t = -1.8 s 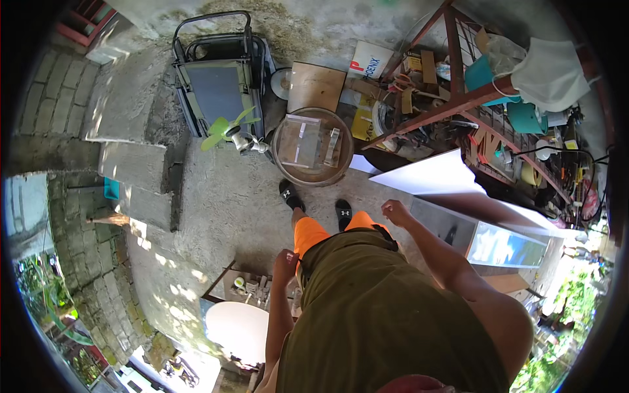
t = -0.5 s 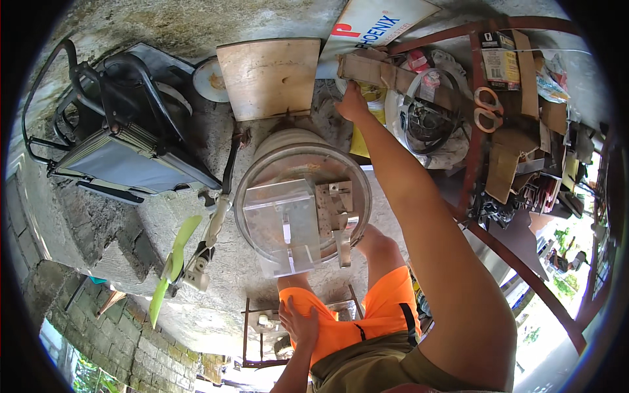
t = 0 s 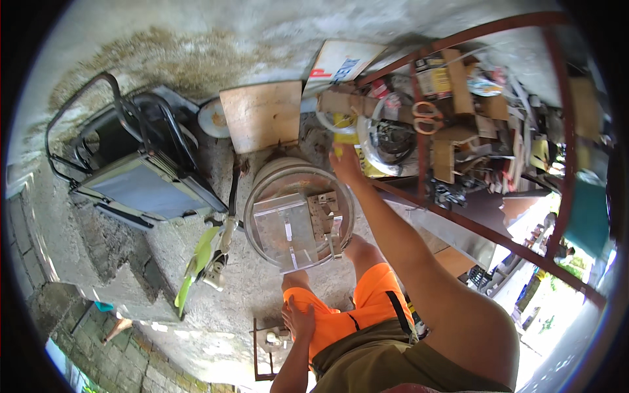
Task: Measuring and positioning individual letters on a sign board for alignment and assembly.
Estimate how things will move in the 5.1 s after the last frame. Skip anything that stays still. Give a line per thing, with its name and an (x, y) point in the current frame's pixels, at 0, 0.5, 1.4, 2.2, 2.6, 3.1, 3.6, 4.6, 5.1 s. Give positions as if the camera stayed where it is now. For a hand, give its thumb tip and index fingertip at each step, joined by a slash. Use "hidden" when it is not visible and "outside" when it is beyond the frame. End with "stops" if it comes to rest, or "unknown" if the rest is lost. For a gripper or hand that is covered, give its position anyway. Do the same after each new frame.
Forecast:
left hand: (310, 308)/(289, 297) (288, 309)/(286, 299) outside outside unknown
right hand: (330, 155)/(334, 146) (367, 294)/(367, 289) (392, 312)/(391, 311) (403, 319)/(399, 316) (416, 315)/(413, 312) (436, 320)/(433, 317) (469, 300)/(466, 298) (489, 284)/(486, 282) (495, 283)/(492, 281)

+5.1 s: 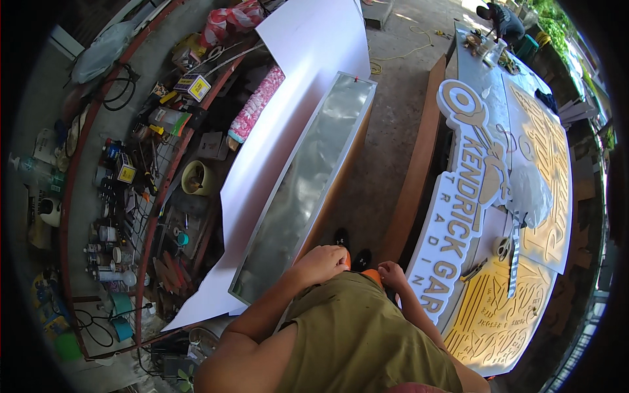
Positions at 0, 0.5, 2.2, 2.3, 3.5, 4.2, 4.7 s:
left hand: (346, 268)/(341, 262) (351, 225)/(345, 220) (399, 105)/(395, 102) (400, 102)/(396, 99) (408, 51)/(404, 50) (387, 27)/(384, 26) (392, 21)/(389, 20)
right hand: (380, 269)/(382, 266) (391, 245)/(391, 244) (417, 141)/(418, 144) (418, 139)/(418, 142) (430, 87)/(430, 90) (429, 73)/(429, 77) (437, 66)/(437, 69)

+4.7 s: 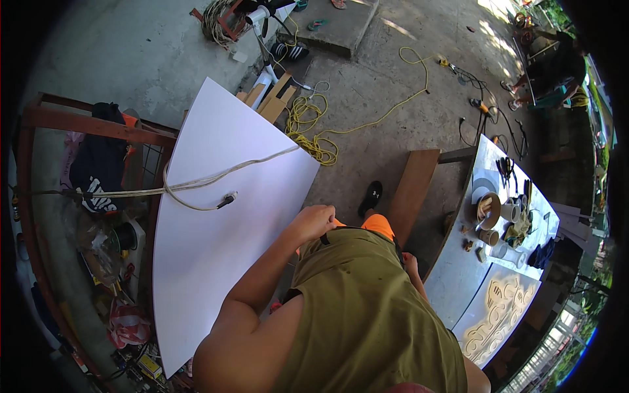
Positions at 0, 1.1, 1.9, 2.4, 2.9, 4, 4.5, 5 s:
long thin wooden strip: hidden (239, 114) (239, 114) (239, 114) (239, 114) (233, 123) (231, 126) (225, 125)
left hand: (335, 225)/(329, 219) (321, 140)/(318, 143) (341, 127)/(341, 131) (366, 196)/(370, 197) (371, 147)/(374, 151) (369, 116)/(374, 118) (357, 112)/(362, 115) (357, 112)/(363, 114)
right hand: (399, 255)/(399, 254) (422, 130)/(421, 133) (394, 73)/(393, 75) (336, 73)/(335, 74) (270, 101)/(267, 102) (234, 127)/(232, 129) (233, 127)/(233, 128) (226, 123)/(226, 123)

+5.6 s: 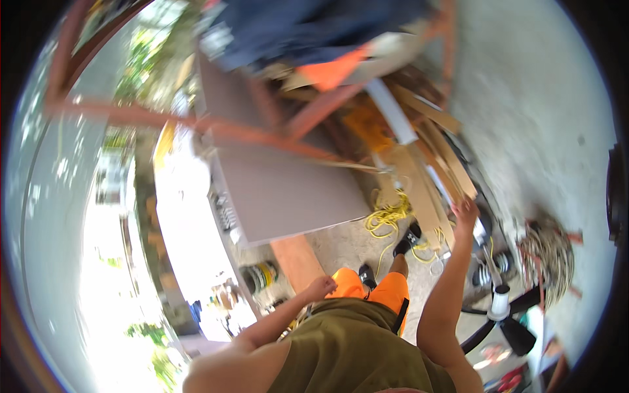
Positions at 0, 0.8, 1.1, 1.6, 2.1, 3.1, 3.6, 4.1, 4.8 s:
long thin wooden strip: (437, 165) (455, 200) (442, 203) (447, 233) (457, 249) (448, 305) (460, 270) (498, 256) hidden
left hand: (336, 286)/(334, 286) (314, 302)/(315, 304) (313, 305)/(315, 307) (306, 301)/(308, 303) (327, 301)/(330, 299) (438, 330)/(445, 331) (428, 372)/(429, 371) outside/(417, 392) outside
right hand: (462, 200)/(462, 197) (479, 272)/(480, 265) (466, 288)/(466, 280) (457, 315)/(458, 306) (456, 353)/(458, 346) outside (431, 375)/(431, 372) (453, 359)/(454, 355) (419, 343)/(420, 338)

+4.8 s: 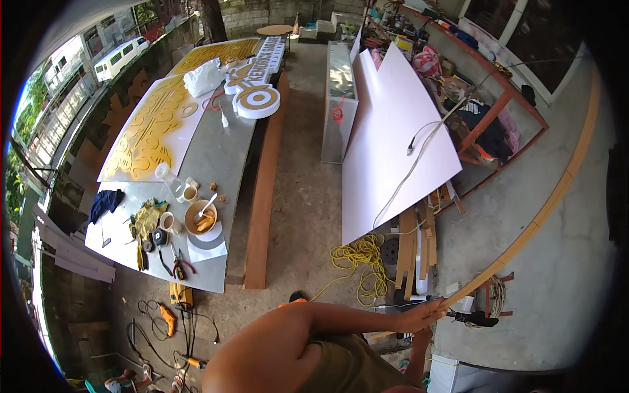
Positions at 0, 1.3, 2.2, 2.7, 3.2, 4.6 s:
long thin wooden strip: (544, 214) (396, 296) (409, 254) stops
left hand: (445, 313)/(444, 313) (392, 323)/(390, 321) (406, 254)/(404, 246) (339, 271)/(334, 269) (359, 271)/(352, 273) (352, 267)/(347, 268)
right hand: (419, 322)/(415, 322) (346, 370)/(351, 366) (415, 252)/(420, 245) (417, 252)/(420, 247) (414, 255)/(417, 249) (413, 249)/(417, 244)

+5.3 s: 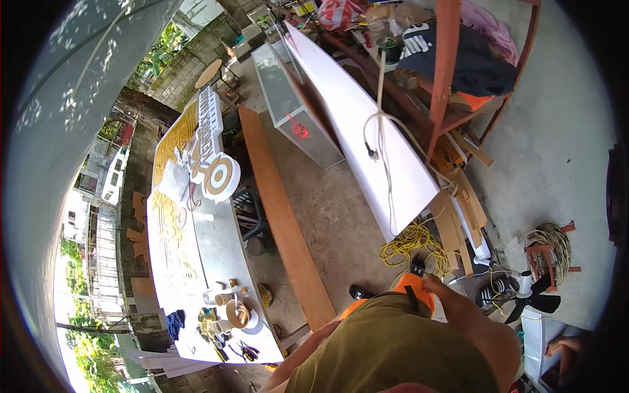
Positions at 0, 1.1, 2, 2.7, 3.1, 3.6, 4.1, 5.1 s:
left hand: (342, 322)/(342, 316) (300, 275)/(301, 274) (260, 194)/(264, 196) (262, 161)/(264, 163) (264, 151)/(265, 153) (254, 142)/(257, 143) (245, 134)/(248, 134) (253, 105)/(255, 107)
right hand: (420, 287)/(420, 288) (345, 202)/(346, 203) (309, 175)/(311, 176) (299, 141)/(302, 141) (292, 133)/(296, 134) (280, 114)/(282, 115) (270, 120)/(273, 122) (269, 79)/(272, 80)

